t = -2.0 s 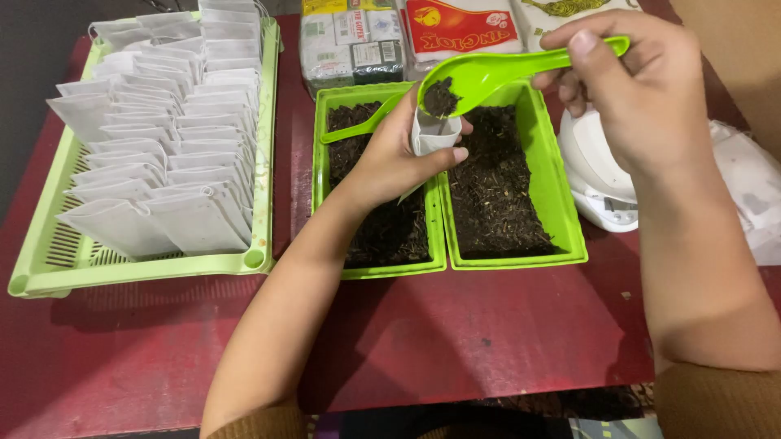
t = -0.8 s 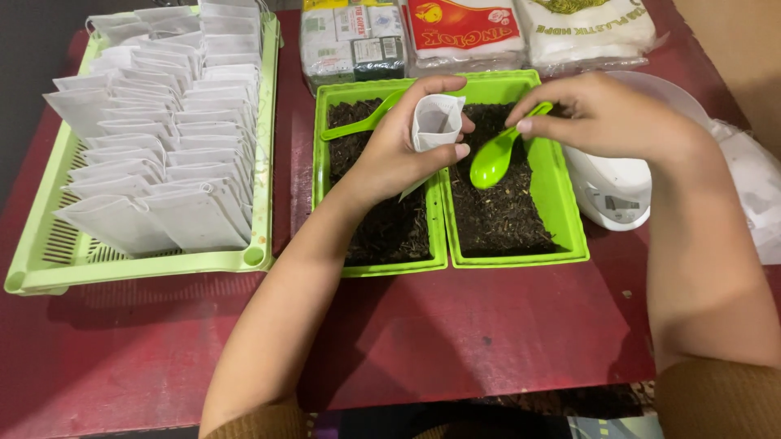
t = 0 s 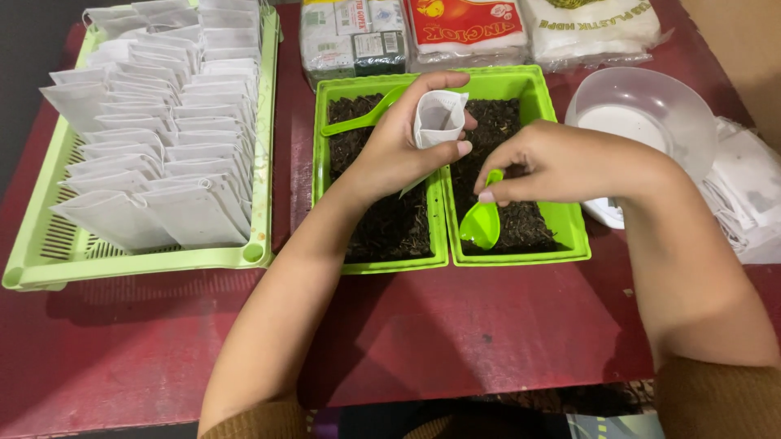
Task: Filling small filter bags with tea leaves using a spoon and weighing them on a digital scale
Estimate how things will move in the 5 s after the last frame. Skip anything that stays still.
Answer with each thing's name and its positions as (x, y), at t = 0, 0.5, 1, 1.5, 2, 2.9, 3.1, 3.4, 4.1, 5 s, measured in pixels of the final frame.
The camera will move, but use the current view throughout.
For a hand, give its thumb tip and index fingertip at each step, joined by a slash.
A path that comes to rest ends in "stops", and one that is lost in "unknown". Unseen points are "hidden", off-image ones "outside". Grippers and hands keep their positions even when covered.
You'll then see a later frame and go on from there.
green plastic spoon: (486, 207) (489, 199) (515, 165) (554, 84) (511, 62) (514, 151) (534, 172) (530, 183) (546, 195) (545, 136)
right hand: (485, 199)/(477, 199) (503, 183)/(485, 188) (528, 133)/(514, 143) (604, 29)/(592, 38) (548, 79)/(535, 60) (532, 141)/(516, 142) (547, 160)/(534, 168) (548, 172)/(526, 183) (555, 173)/(556, 191) (570, 96)/(564, 107)

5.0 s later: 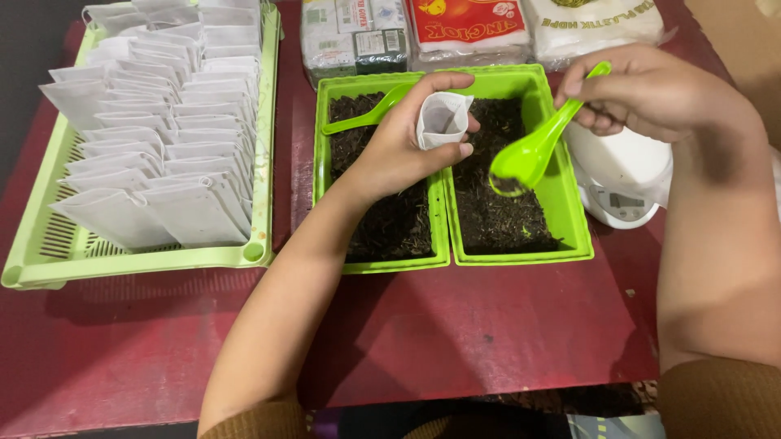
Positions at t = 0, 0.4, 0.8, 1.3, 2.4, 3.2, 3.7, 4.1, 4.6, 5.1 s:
green plastic spoon: (547, 134) (557, 64) (527, 66) (527, 58) (524, 190) (550, 195) (555, 196) (555, 191) (551, 154) (564, 79)
right hand: (572, 94)/(566, 105) (614, 23)/(592, 33) (572, 36)/(555, 41) (558, 73)/(552, 53) (541, 177)/(519, 182) (574, 189)/(548, 199) (580, 189)/(557, 190) (569, 166)/(556, 175) (585, 114)/(568, 127) (624, 25)/(610, 44)

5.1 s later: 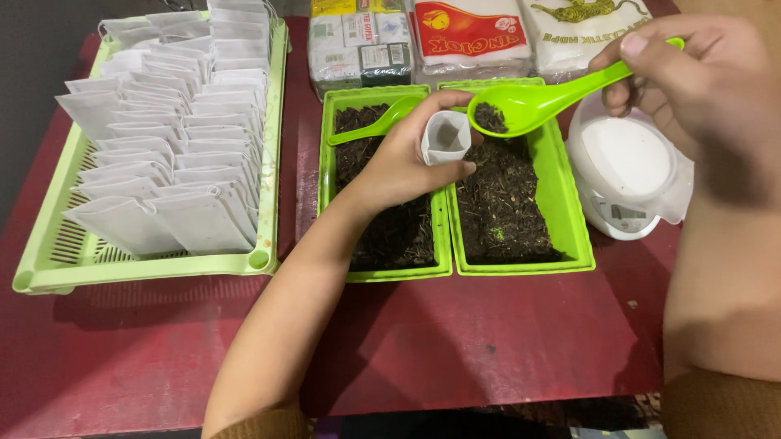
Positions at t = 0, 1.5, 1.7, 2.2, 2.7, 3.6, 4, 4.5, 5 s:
green plastic spoon: (564, 94) (491, 162) stops
white drawstring filter bag: (445, 143) (457, 155) (463, 113) (456, 114) (461, 109) (458, 110) (453, 117) (476, 102) (484, 91)
left hand: (472, 170)/(472, 103) (452, 114)/(495, 109) (482, 157)/(478, 105) (460, 165)/(455, 126) (473, 167)/(462, 130) (462, 150)/(453, 118) (468, 148)/(460, 145) (469, 152)/(460, 132) (471, 135)/(469, 118)
right hand: (621, 43)/(608, 61) (470, 199)/(458, 178) (473, 140)/(465, 130) (460, 161)/(460, 125) (469, 150)/(466, 140) (468, 152)/(444, 151) (464, 161)/(451, 158) (476, 141)/(468, 124) (481, 135)/(476, 125)

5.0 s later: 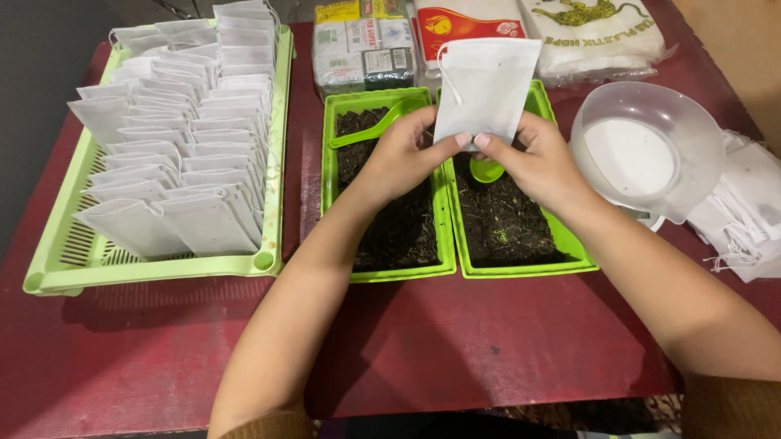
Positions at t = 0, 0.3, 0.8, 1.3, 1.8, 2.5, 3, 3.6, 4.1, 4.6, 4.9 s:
left hand: (470, 139)/(469, 123) (472, 136)/(464, 131) (473, 137)/(462, 131) (476, 141)/(461, 130) (478, 143)/(473, 122) (479, 154)/(481, 139) (479, 160)/(478, 128) (477, 145)/(478, 129) (482, 149)/(481, 121) (475, 144)/(475, 117) (470, 138)/(471, 112)
right hand: (481, 139)/(476, 129) (471, 150)/(469, 123) (475, 148)/(473, 124) (483, 137)/(485, 130) (483, 135)/(480, 135) (492, 131)/(482, 148) (488, 136)/(484, 148) (486, 137)/(485, 134) (489, 141)/(489, 132) (489, 133)/(493, 133) (496, 128)/(490, 141)

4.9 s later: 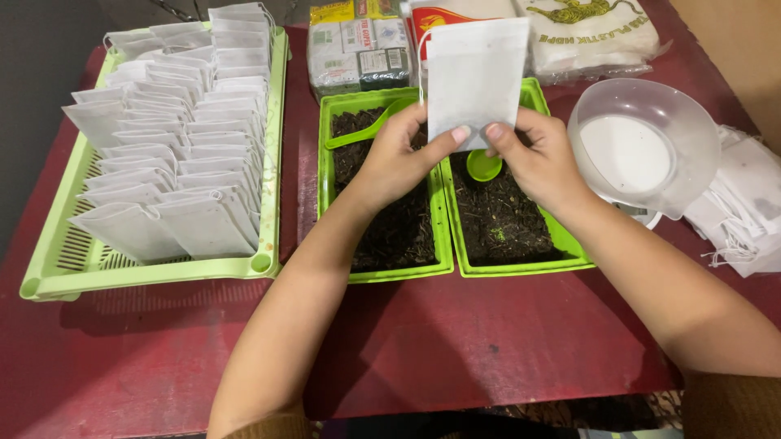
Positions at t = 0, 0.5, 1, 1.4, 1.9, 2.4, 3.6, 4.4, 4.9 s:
white drawstring filter bag: (476, 84) (482, 90) (477, 83) (483, 81) (485, 84) (484, 94) (473, 97) (480, 100) (538, 57)
left hand: (465, 136)/(465, 110) (468, 128)/(460, 118) (478, 147)/(464, 121) (475, 148)/(471, 125) (470, 147)/(470, 126) (468, 152)/(467, 123) (462, 155)/(459, 143) (473, 144)/(473, 133) (477, 227)/(448, 154)
right hand: (490, 126)/(485, 138) (480, 135)/(488, 126) (487, 123)/(491, 117) (481, 131)/(484, 119) (479, 137)/(478, 125) (481, 138)/(477, 122) (477, 140)/(478, 125) (476, 145)/(470, 135) (522, 95)/(511, 97)

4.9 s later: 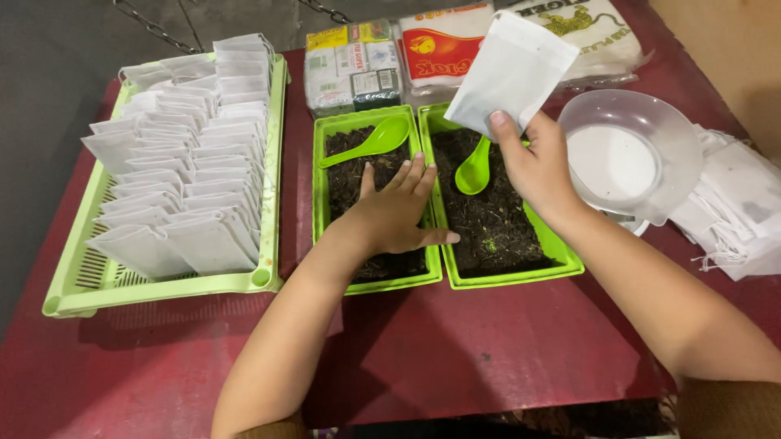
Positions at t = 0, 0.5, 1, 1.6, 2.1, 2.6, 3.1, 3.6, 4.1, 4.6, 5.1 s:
white drawstring filter bag: (510, 77) (496, 93) (479, 99) (504, 89) (548, 73) (630, 105) (628, 120) (620, 120) (615, 121) (617, 122) (630, 121)
left hand: (460, 238)/(433, 169) (460, 242)/(434, 170) (456, 238)/(433, 169) (462, 206)/(443, 142) (539, 113)/(532, 85) (605, 122)/(600, 102) (613, 116)/(624, 91) (602, 88)/(614, 68) (603, 108)/(624, 80) (602, 104)/(631, 86) (637, 89)/(638, 88)
right hand: (497, 113)/(488, 114) (485, 129)/(472, 125) (460, 136)/(462, 133) (499, 130)/(490, 115) (557, 110)/(553, 94) (639, 141)/(634, 119) (662, 129)/(667, 131) (679, 68)/(675, 76) (641, 97)/(643, 81) (642, 99)/(640, 92) (654, 92)/(654, 87)

